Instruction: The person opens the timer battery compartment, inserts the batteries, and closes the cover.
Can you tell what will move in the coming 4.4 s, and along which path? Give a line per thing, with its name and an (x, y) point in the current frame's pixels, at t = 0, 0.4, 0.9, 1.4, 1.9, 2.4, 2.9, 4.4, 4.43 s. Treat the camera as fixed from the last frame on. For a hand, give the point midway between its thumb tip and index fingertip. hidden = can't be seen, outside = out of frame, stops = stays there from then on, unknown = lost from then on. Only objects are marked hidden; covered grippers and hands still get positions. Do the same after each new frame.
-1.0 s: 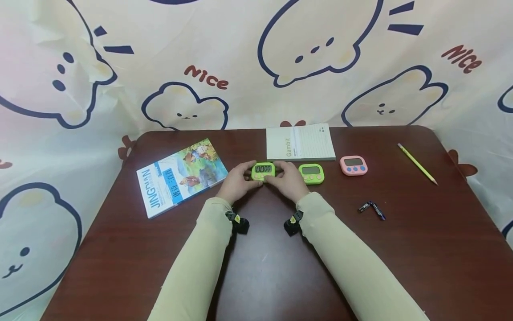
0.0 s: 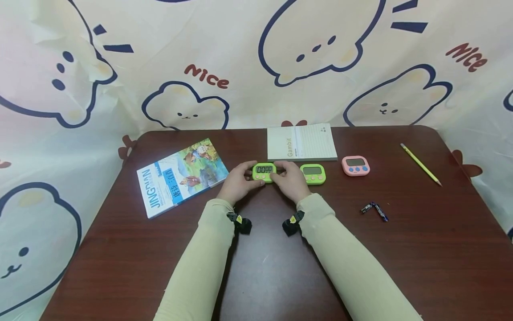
left hand: (255, 171) (255, 171) (256, 171) (255, 171) (255, 172) (254, 175) (279, 176) (300, 174) (300, 175)
right hand: (267, 168) (267, 168) (267, 168) (267, 168) (268, 169) (273, 179) (296, 179) (312, 177) (312, 177)

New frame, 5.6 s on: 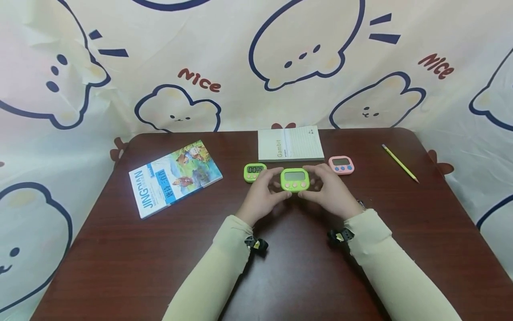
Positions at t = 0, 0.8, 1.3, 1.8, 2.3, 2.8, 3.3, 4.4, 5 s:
green timer with blank screen: (295, 179) (288, 188) (290, 195) (291, 195) (293, 193) (290, 197) (290, 199) (287, 197) (287, 196)
left hand: (282, 181) (274, 191) (276, 199) (277, 199) (276, 196) (275, 199) stops
right hand: (296, 181) (289, 190) (290, 197) (291, 196) (294, 193) (291, 197) stops

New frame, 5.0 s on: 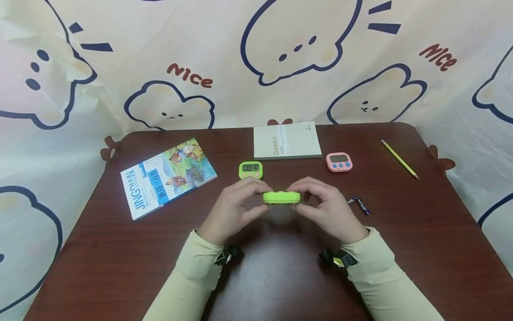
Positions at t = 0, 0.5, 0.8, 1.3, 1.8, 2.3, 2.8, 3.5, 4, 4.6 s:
green timer with blank screen: (281, 197) (282, 195) (283, 198) (284, 201) (287, 205) (287, 207) (287, 205) (282, 201) stops
green battery cover: hidden (282, 188) (284, 187) (285, 189) (287, 192) (288, 192) (293, 184) (302, 182) (315, 186) (324, 203)
left hand: (268, 202) (270, 197) (272, 199) (275, 203) (278, 206) (280, 209) (278, 206) (273, 202) stops
right hand: (284, 200) (285, 200) (287, 199) (287, 200) (283, 191) (283, 193) (292, 189) (301, 183) (312, 189) (323, 205)

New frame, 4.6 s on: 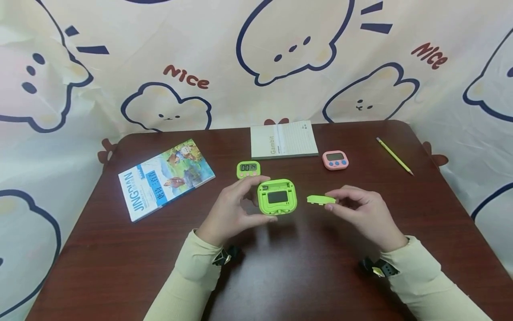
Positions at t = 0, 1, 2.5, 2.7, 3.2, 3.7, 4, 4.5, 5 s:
green timer with blank screen: (277, 197) (280, 190) (288, 186) stops
green battery cover: (321, 200) (313, 215) (311, 229) stops
black and blue battery: (358, 203) (358, 203) (358, 203) (358, 203) (358, 203) (358, 203) (358, 199) (359, 189) (337, 180)
left hand: (268, 200) (271, 193) (279, 188) stops
right hand: (320, 202) (312, 218) (312, 228) (313, 227) (334, 212) (354, 198) (356, 200) (354, 191) (334, 181)

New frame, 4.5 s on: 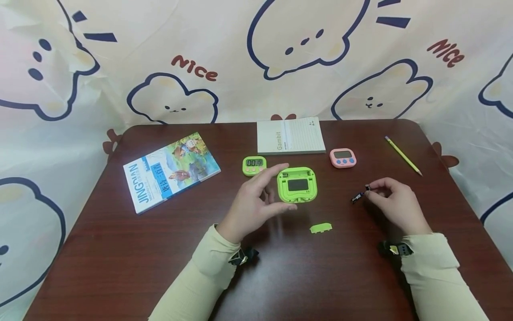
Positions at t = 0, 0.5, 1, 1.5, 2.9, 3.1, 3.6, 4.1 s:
black and blue battery: (370, 188) (350, 178) (317, 174) (300, 174) (297, 179) (297, 179) (294, 176) (294, 175)
right hand: (363, 191) (343, 179) (314, 179) (301, 177) (303, 175) (303, 175) (301, 171) (318, 191)

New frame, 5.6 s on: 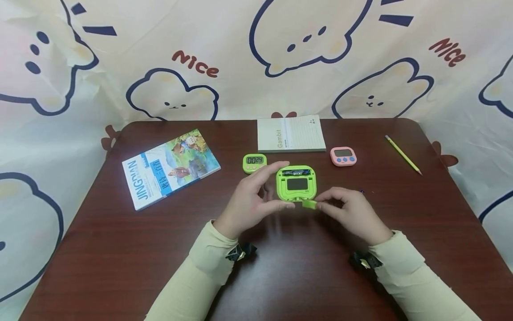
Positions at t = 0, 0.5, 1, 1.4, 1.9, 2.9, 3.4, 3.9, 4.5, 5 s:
green battery cover: (310, 204) (317, 172) (305, 162) (295, 168) (294, 171) (292, 170) (294, 172) (297, 170) hidden hidden
right hand: (312, 204) (312, 172) (309, 161) (298, 166) (294, 169) (290, 187) stops

